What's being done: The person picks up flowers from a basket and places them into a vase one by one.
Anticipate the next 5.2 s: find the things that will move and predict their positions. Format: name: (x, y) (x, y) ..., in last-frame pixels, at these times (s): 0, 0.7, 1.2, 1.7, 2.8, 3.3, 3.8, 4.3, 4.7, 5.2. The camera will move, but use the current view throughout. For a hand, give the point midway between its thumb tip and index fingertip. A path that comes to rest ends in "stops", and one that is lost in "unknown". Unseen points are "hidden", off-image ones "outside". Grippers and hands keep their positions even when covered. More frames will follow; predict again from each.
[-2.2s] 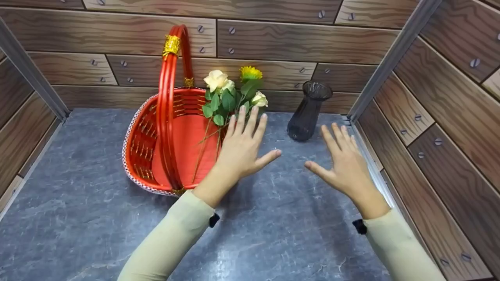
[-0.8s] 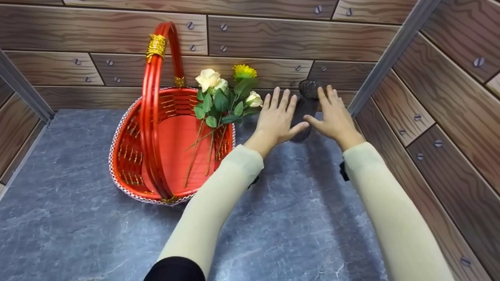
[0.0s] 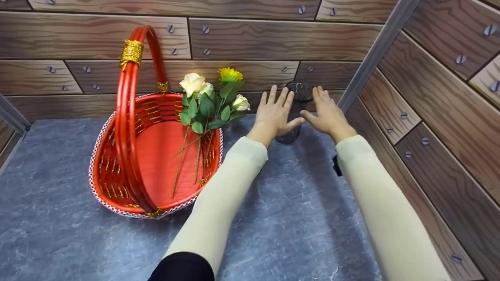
dark ribbed glass vase: (296, 111) (296, 111) (295, 111) (295, 112) (285, 121) (282, 123) (278, 126) (274, 131) (273, 134) (269, 137)
right hand: (314, 106) (314, 104) (315, 104) (311, 107) (304, 103) (302, 106) (297, 110) (295, 114) (293, 116) unknown

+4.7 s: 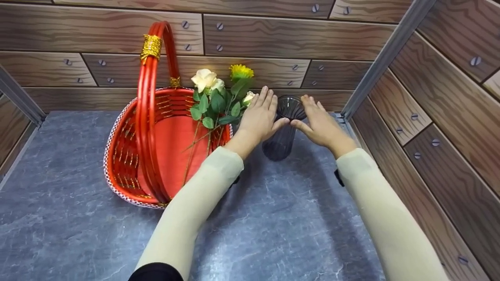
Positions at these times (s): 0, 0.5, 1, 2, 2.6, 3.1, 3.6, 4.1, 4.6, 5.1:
dark ribbed glass vase: (284, 130) (281, 134) (279, 138) (277, 143) (275, 147) stops

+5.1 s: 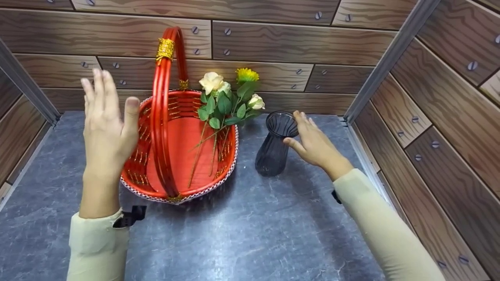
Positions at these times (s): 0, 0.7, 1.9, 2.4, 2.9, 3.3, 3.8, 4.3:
left hand: (132, 90) (144, 125) (154, 145) stops

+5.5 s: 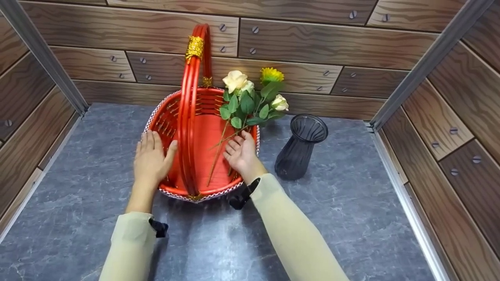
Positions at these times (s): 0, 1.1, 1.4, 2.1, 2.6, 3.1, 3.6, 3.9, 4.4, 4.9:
cream rosebud with leafy stem: (253, 122) (254, 123) (256, 124) (257, 119) (255, 116) (258, 115) (264, 111) (269, 107) (277, 102) (294, 89)
right hand: (246, 138) (242, 141) (245, 140) (242, 138) (242, 137) (244, 135) (251, 133) (258, 131) (266, 130) (279, 121)

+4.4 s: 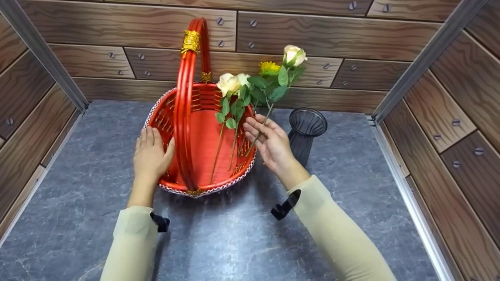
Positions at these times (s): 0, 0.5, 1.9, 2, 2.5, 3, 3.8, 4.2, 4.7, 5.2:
cream rosebud with leafy stem: (276, 96) (292, 83) (337, 64) (340, 60) (344, 59) (335, 64) (306, 79) (299, 83) (298, 108) (298, 108)
right hand: (265, 125) (278, 115) (317, 101) (319, 99) (325, 97) (318, 102) (308, 116) (309, 119) stops

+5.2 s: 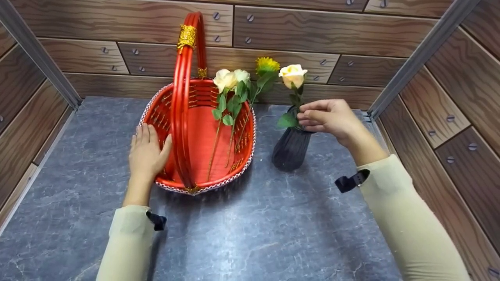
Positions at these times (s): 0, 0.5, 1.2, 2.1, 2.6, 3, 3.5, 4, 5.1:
right hand: (308, 116) (280, 120) (254, 127) (237, 135) (234, 135) (234, 132) (235, 132) (232, 133) (228, 135)

